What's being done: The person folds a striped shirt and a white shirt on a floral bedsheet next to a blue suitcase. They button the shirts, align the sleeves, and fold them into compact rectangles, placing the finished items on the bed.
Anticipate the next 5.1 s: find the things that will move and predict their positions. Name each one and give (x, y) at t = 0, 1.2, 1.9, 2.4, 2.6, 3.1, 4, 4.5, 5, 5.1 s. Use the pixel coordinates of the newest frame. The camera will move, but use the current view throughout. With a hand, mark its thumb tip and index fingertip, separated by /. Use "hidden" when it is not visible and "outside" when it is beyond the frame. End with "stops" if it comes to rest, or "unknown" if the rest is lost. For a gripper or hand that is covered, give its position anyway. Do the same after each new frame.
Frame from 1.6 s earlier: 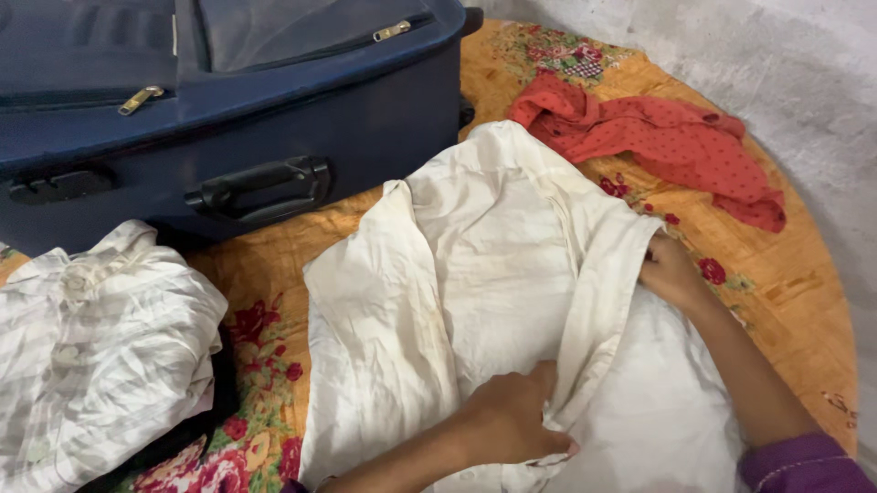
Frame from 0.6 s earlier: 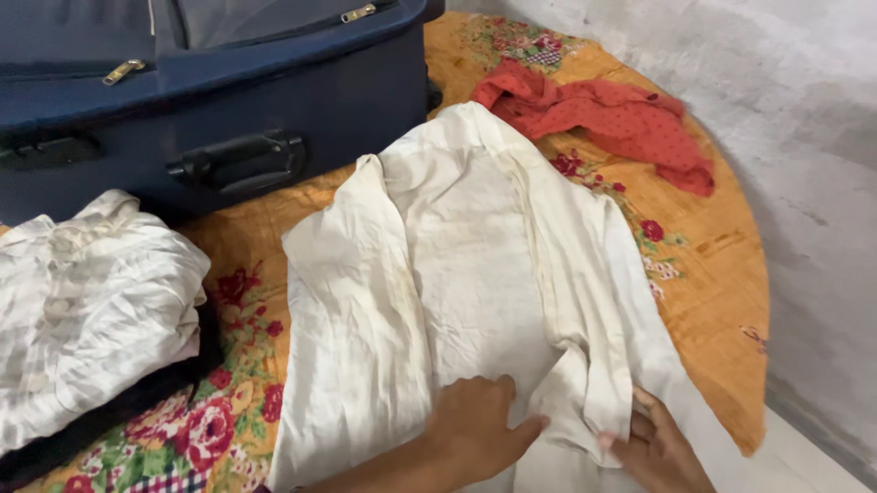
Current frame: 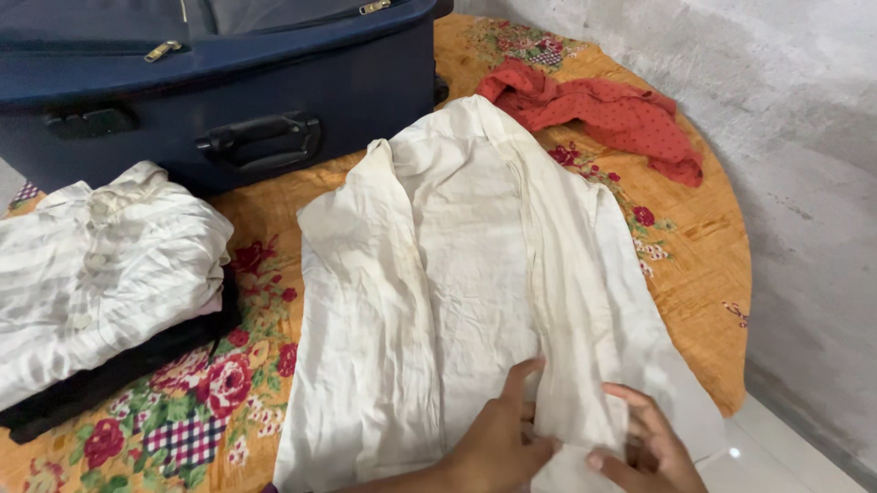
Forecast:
plain white button-up shirt: (480, 315) (474, 303) (487, 278) (496, 282) (494, 287) (503, 283) (504, 295) (511, 321) (503, 305) (508, 300)
left hand: (554, 441)/(540, 361) (317, 218)/(301, 227) (403, 301)/(368, 247) (422, 433)/(428, 408) (474, 435)/(475, 410) (519, 438)/(518, 424) outside/(451, 492) outside (436, 333)/(443, 299) (452, 283)/(443, 242)
right hand: (588, 454)/(602, 383) (408, 303)/(409, 298) (410, 179)/(402, 186) (438, 178)/(432, 186) (400, 211)/(421, 173) (459, 193)/(440, 173) (460, 322)/(477, 257) (485, 377)/(475, 337) (514, 286)/(522, 241) (530, 250)/(549, 205)

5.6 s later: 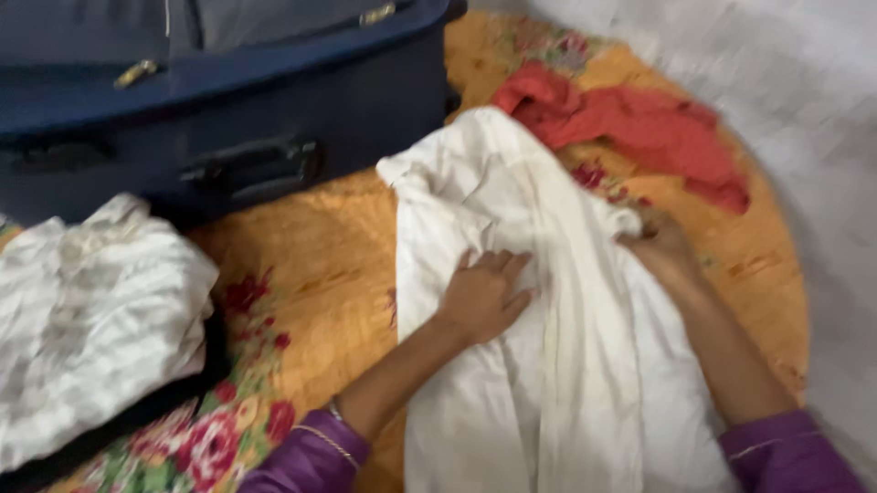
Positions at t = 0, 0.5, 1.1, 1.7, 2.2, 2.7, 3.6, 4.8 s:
plain white button-up shirt: (534, 315) (522, 298) (511, 317) (516, 345) (514, 357) (504, 361) (493, 270) (494, 258)
left hand: (530, 297)/(525, 256) (548, 210)/(544, 207) (507, 215)/(508, 222) (501, 231)/(502, 199) (573, 473)/(579, 408) outside (393, 248)/(425, 251) (415, 240)/(419, 215)
right hand: (615, 240)/(621, 219) (565, 294)/(592, 211) (601, 491)/(584, 446) outside/(595, 489) outside outside (590, 244)/(565, 244) (554, 254)/(555, 237)

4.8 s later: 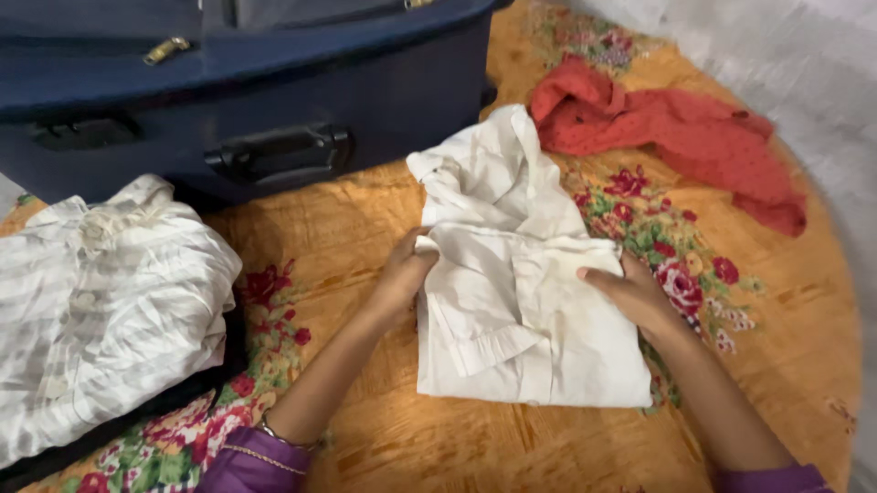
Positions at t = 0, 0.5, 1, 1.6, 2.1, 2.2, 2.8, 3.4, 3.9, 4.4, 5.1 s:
plain white button-up shirt: (518, 274) (512, 278) (505, 275) (499, 273) (496, 357) (494, 353) (489, 300) (498, 302) (496, 309) stops
left hand: (439, 251)/(443, 225) (472, 444)/(498, 431) (501, 446)/(531, 384) (442, 415)/(469, 372) (422, 403)/(439, 384) (417, 335)/(428, 330) (414, 254)/(407, 209) (417, 339)/(414, 325) (400, 347)/(379, 298) (483, 280)/(451, 227) (420, 245)/(394, 218)
right hand: (581, 274)/(581, 255) (509, 379)/(506, 348) (522, 272)/(534, 270) (615, 402)/(574, 360) (628, 405)/(595, 369) (645, 355)/(587, 338) (574, 267)/(587, 224) (567, 295)/(576, 258) (564, 297)/(585, 246) (509, 315)/(539, 257) (537, 274)/(557, 230)

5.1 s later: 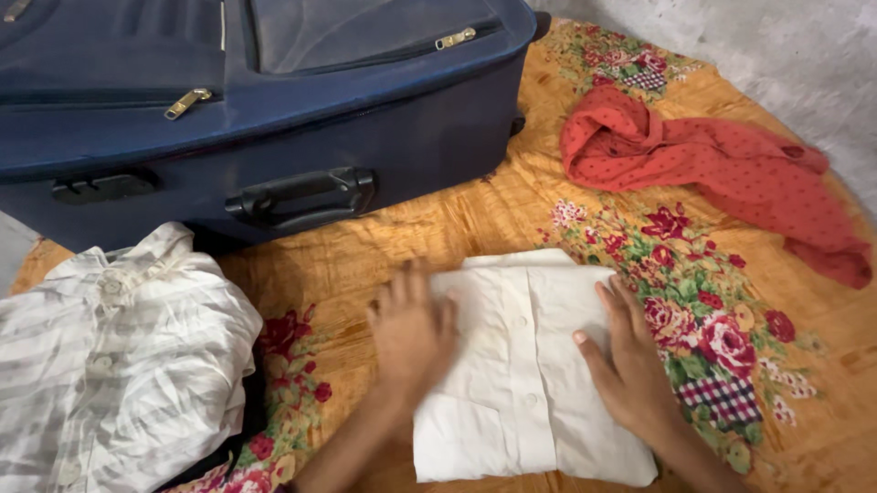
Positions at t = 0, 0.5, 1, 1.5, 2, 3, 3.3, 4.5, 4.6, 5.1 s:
plain white button-up shirt: (528, 370) (524, 369) (527, 370) (529, 372) (527, 369) (527, 367) (525, 358) (728, 352) (763, 337) (507, 366)
left hand: (450, 295)/(421, 262) (416, 273)/(423, 293) (412, 275)/(424, 293) (439, 295)/(453, 275) (520, 359)/(504, 299) (567, 427)/(571, 351) (574, 436)/(562, 350) (415, 273)/(429, 269) (422, 276)/(436, 273) (395, 262)/(419, 281)
right hand: (582, 336)/(606, 287) (587, 325)/(601, 280) (601, 325)/(607, 285) (605, 329)/(625, 280) (573, 356)/(595, 301) (552, 387)/(548, 334) (568, 399)/(596, 323) (710, 321)/(690, 306) (690, 306)/(683, 288) (556, 284)/(556, 247)

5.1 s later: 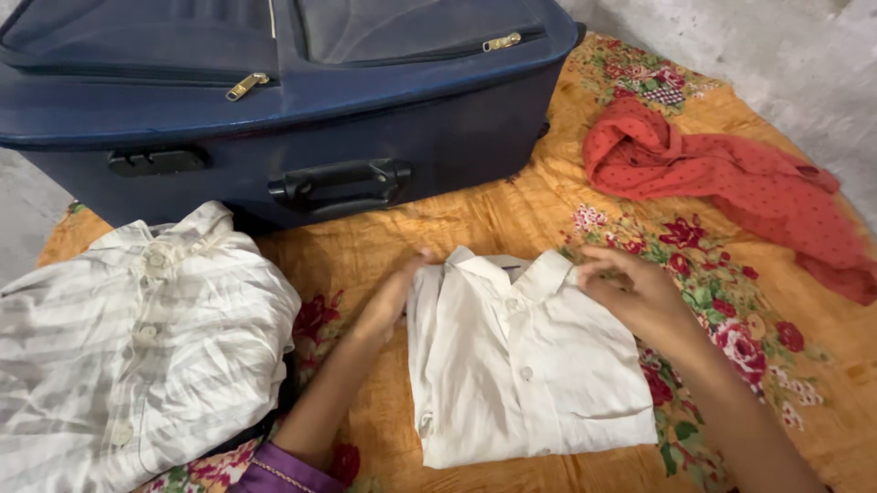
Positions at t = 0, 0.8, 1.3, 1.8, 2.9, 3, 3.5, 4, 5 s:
plain white button-up shirt: (528, 359) (523, 358) (524, 366) (525, 359) (523, 360) (524, 361) (530, 364) (510, 371) (507, 375)
left hand: (423, 254)/(442, 275) (445, 290)/(446, 288) (445, 280)/(455, 277) (452, 299)/(466, 284) (485, 314)/(444, 241) (475, 304)/(428, 239) (457, 380)/(442, 379) (446, 399)/(429, 392) (436, 314)/(427, 329)
right hand: (582, 283)/(580, 249) (605, 283)/(598, 277) (585, 302)/(576, 275) (574, 295)/(568, 250) (542, 309)/(574, 248) (554, 306)/(586, 250) (600, 357)/(639, 311) (588, 393)/(605, 332) (572, 301)/(570, 296)

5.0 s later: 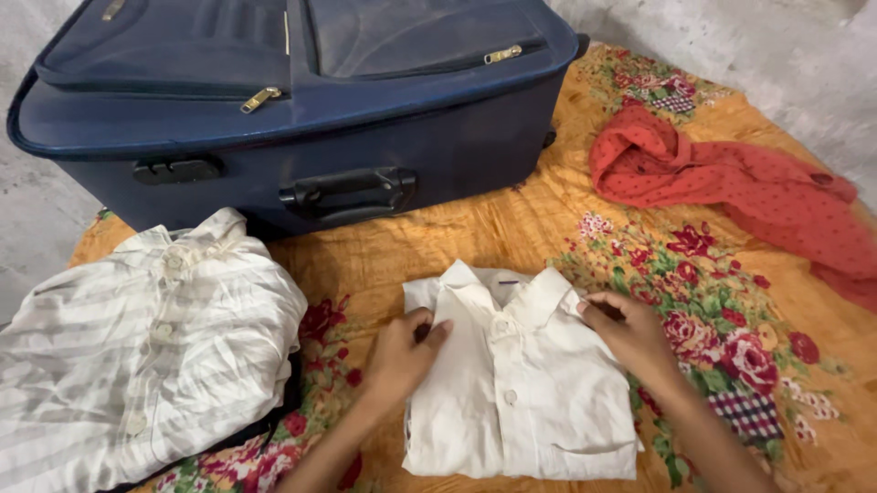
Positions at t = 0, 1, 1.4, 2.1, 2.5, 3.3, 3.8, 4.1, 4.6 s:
left hand: (443, 315)/(435, 330) (428, 309)/(429, 308) (435, 318)/(430, 315) (423, 315)/(426, 309) (427, 317)/(416, 305) (510, 400)/(496, 337) (504, 395)/(499, 340) (502, 396)/(497, 341) (499, 398)/(464, 330)
right hand: (581, 304)/(580, 298) (588, 298)/(591, 290) (583, 310)/(597, 303) (598, 298)/(595, 291) (597, 301)/(605, 283) (512, 404)/(525, 333) (508, 399)/(539, 321) (524, 395)/(560, 313) (528, 387)/(556, 315)

